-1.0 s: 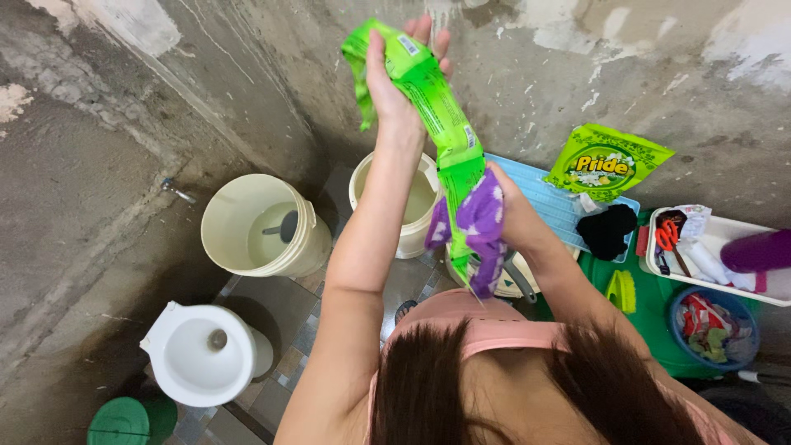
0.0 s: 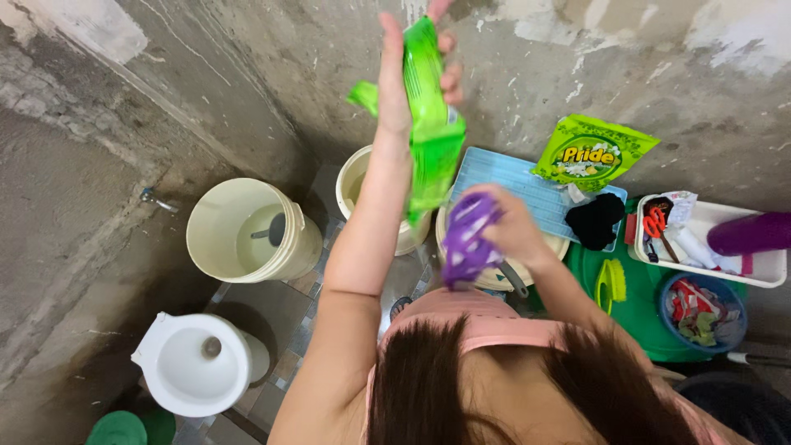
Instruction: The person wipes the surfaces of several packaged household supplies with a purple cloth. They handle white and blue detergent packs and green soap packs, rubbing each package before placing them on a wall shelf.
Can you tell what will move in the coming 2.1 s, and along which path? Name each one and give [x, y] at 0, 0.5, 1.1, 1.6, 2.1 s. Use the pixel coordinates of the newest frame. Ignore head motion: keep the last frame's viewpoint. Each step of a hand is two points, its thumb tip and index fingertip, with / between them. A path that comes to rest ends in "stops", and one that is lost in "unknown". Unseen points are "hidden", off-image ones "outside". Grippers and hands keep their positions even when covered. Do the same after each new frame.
strip of green soap packs: [429, 114] [482, 226] [444, 117] [458, 165] [447, 134]
purple cloth with white spots: [470, 237] [456, 153] [487, 173] [505, 193] [576, 212]
left hand: [382, 23]/[449, 2] [449, 98]/[483, 72] [475, 116]/[484, 77] [414, 183]/[474, 173] [387, 114]/[407, 98]
right hand: [477, 223]/[472, 189] [456, 147]/[457, 76] [489, 160]/[509, 101] [498, 171]/[498, 123] [576, 177]/[562, 154]

